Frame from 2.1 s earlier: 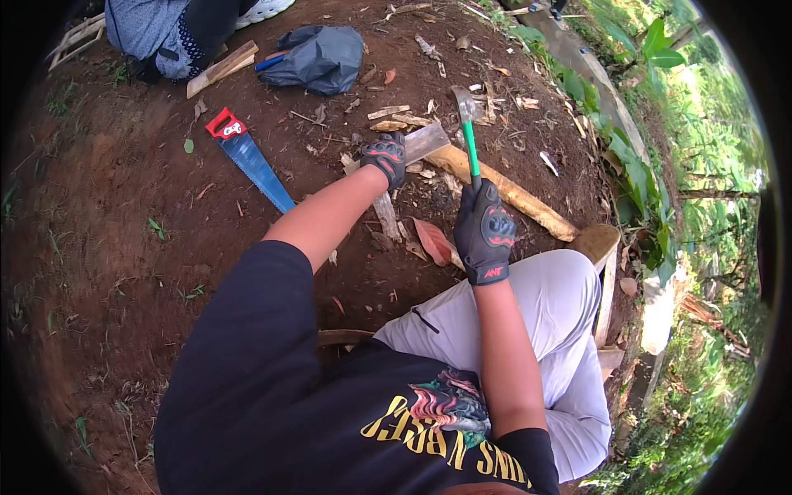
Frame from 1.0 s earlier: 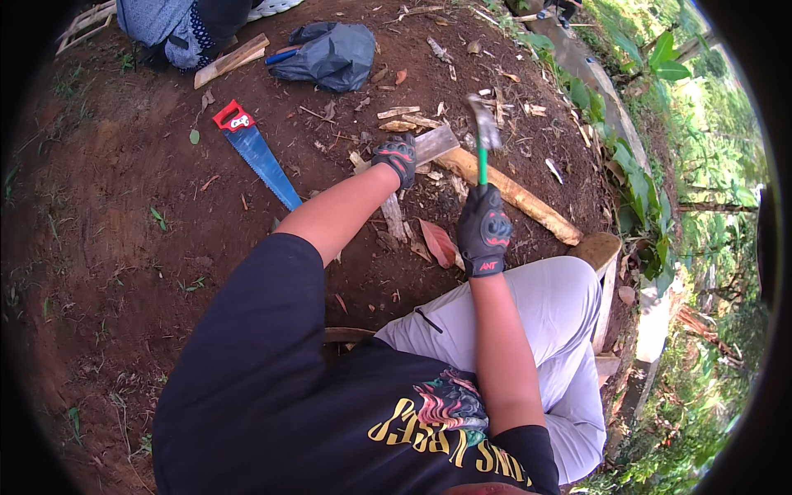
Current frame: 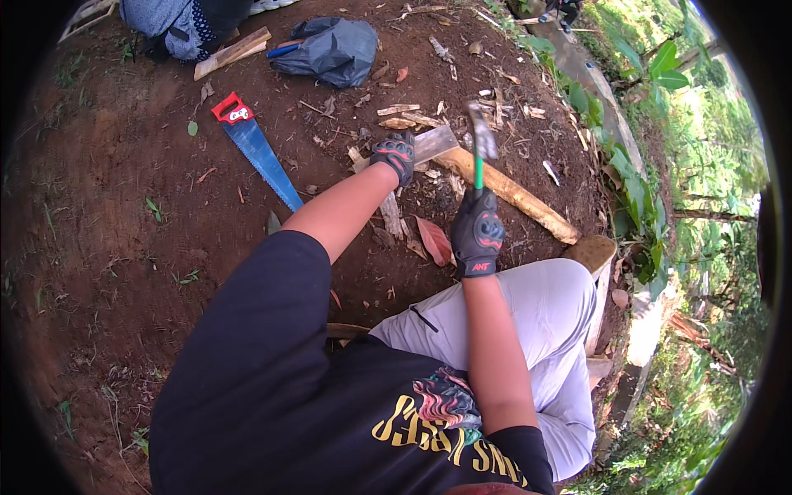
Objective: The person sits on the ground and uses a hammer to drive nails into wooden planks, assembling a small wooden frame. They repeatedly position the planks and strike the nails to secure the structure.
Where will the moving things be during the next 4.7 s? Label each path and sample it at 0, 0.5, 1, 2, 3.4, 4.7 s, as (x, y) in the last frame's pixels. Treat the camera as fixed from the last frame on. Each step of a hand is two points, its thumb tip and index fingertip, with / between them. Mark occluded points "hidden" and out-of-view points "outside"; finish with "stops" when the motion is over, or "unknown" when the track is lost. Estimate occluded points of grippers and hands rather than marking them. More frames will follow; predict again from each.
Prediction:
claw hammer with green handle: (479, 166) (466, 155) (463, 171) (489, 190) outside outside
short grey-brown wooden plank: (415, 150) (409, 148) (413, 150) (409, 141) (600, 265) (609, 285)
white and yellow packet: hidden hidden hidden hidden (518, 481) (492, 464)
left hand: (405, 165)/(405, 138) (398, 160)/(395, 133) (403, 166)/(402, 144) (411, 154)/(412, 148) (588, 279)/(609, 249) (591, 296)/(613, 272)
right hand: (469, 194)/(474, 199) (458, 185)/(463, 191) (460, 201)/(466, 204) (468, 219)/(471, 214) (521, 493)/(514, 492) (478, 471)/(479, 468)

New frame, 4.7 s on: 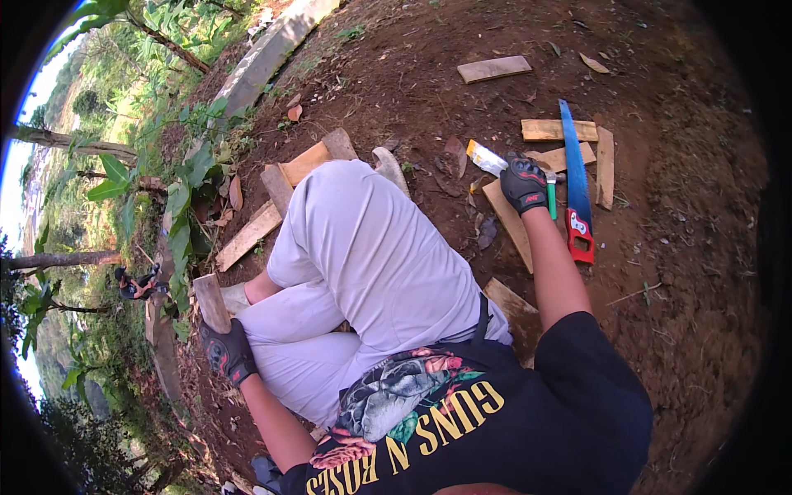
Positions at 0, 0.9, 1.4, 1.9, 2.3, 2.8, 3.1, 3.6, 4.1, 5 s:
short grey-brown wooden plank: (215, 314) (215, 314) (218, 316) (224, 316) (231, 313) (231, 303) stops
white and yellow packet: (489, 160) (500, 134) stops
right hand: (511, 167)/(510, 162) (519, 145)/(523, 133) (541, 146)/(546, 141) (453, 166)/(455, 159) (329, 139)/(330, 133) (292, 220)/(293, 216) (294, 231)/(296, 228) (299, 228)/(299, 225) (296, 235)/(298, 223) (293, 236)/(292, 228)

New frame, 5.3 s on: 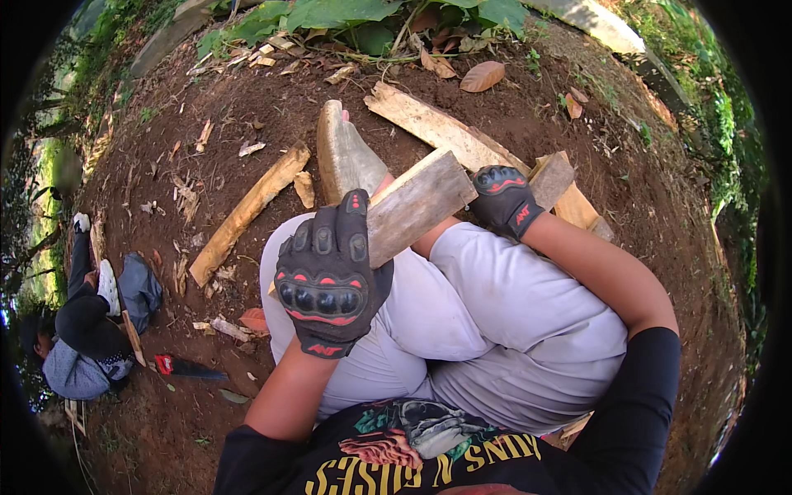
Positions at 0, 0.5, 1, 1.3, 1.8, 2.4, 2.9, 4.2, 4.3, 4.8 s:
claw hammer with green handle: (558, 412) (558, 412) (558, 412) (558, 412) (558, 412) (558, 412) (558, 412) (704, 348) (712, 334) (201, 249)
short grey-brown wooden plank: (394, 220) (393, 226) (99, 295) (104, 349) (126, 323) (205, 260) (198, 264) (213, 286) (214, 275) (206, 291)
left hand: (376, 250)/(355, 194) (383, 250)/(361, 196) (132, 283)/(108, 272) (118, 335)/(104, 331) (144, 317)/(127, 313) (217, 275)/(202, 269) (215, 269)/(202, 265) (225, 292)/(211, 279) (223, 287)/(209, 277) (259, 266)/(248, 265)
right hand: (470, 201)/(479, 193) (475, 204)/(483, 192) (271, 206)/(296, 192) (220, 283)/(232, 268) (223, 227)/(248, 208) (657, 341)/(650, 344) (545, 393)/(553, 392) (691, 347)/(687, 343) (685, 322)/(686, 304) (215, 234)/(219, 236)

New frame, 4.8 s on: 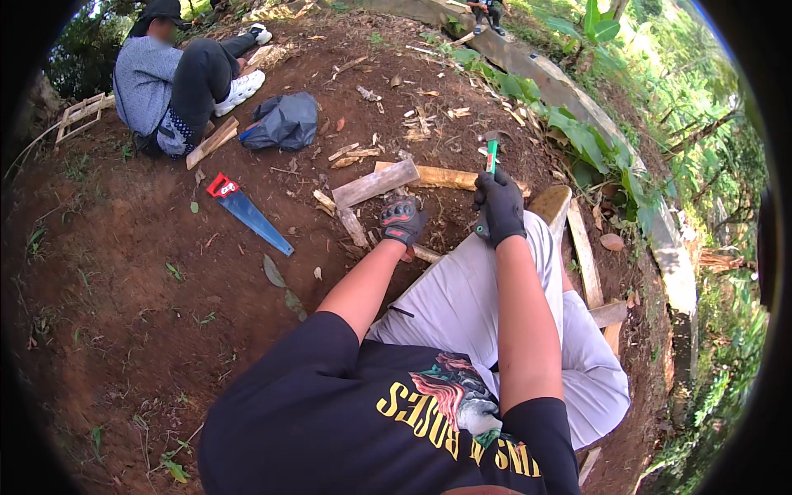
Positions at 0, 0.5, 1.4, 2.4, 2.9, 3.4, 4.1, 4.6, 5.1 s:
left hand: (426, 215)/(412, 206) (421, 207)/(414, 208) (397, 156)/(393, 158) (455, 181)/(453, 176) (444, 172)/(444, 167) (404, 162)/(401, 163) stops
right hand: (484, 173)/(482, 176) (486, 174)/(485, 176) (482, 176)/(482, 182) (464, 182)/(467, 171) (474, 180)/(474, 169) stops

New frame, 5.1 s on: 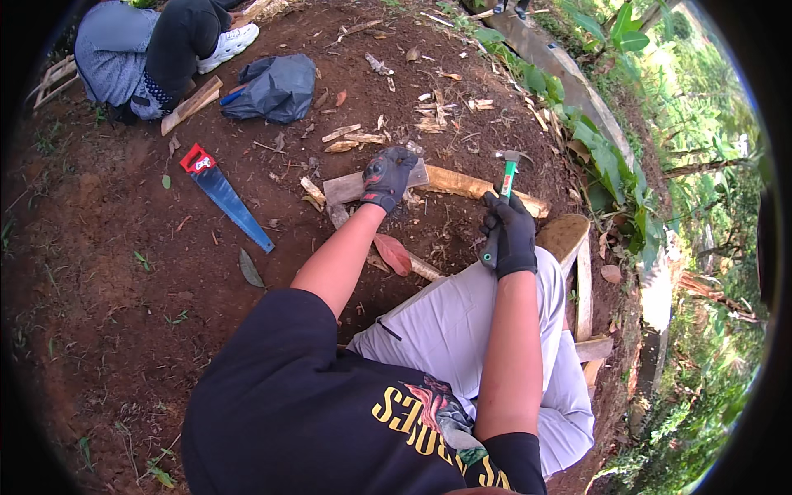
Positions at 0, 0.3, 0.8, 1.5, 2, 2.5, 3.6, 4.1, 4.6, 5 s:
claw hammer with green handle: (505, 193) (506, 194) (497, 193) (441, 183) (440, 179) (442, 183) (436, 182) (432, 182) (433, 162) (437, 162)
left hand: (413, 158)/(407, 158) (414, 158)/(409, 156) (415, 158)/(410, 156) (421, 166)/(418, 160) (419, 165)/(416, 160) (422, 165)/(418, 161) (378, 196)/(371, 170) stops
right hand: (493, 200)/(495, 185) (493, 200)/(495, 185) (482, 199)/(482, 193) (445, 211)/(451, 208) (445, 207)/(451, 208) (445, 208)/(451, 209) (433, 216)/(439, 209) (428, 209)/(436, 209) (428, 200)/(433, 201) (425, 202)/(430, 202)

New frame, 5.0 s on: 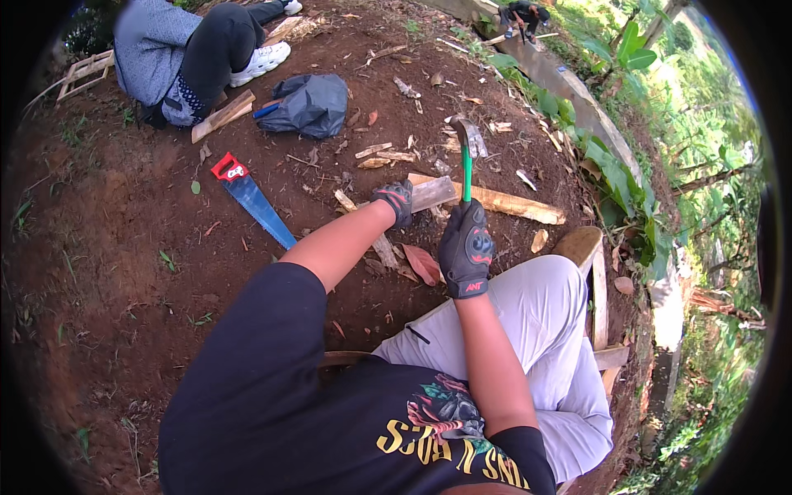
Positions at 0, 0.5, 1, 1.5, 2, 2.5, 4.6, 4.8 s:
claw hammer with green handle: (467, 177) (460, 204) (466, 180) (464, 188) (455, 193) (476, 175) (478, 188) (452, 181)

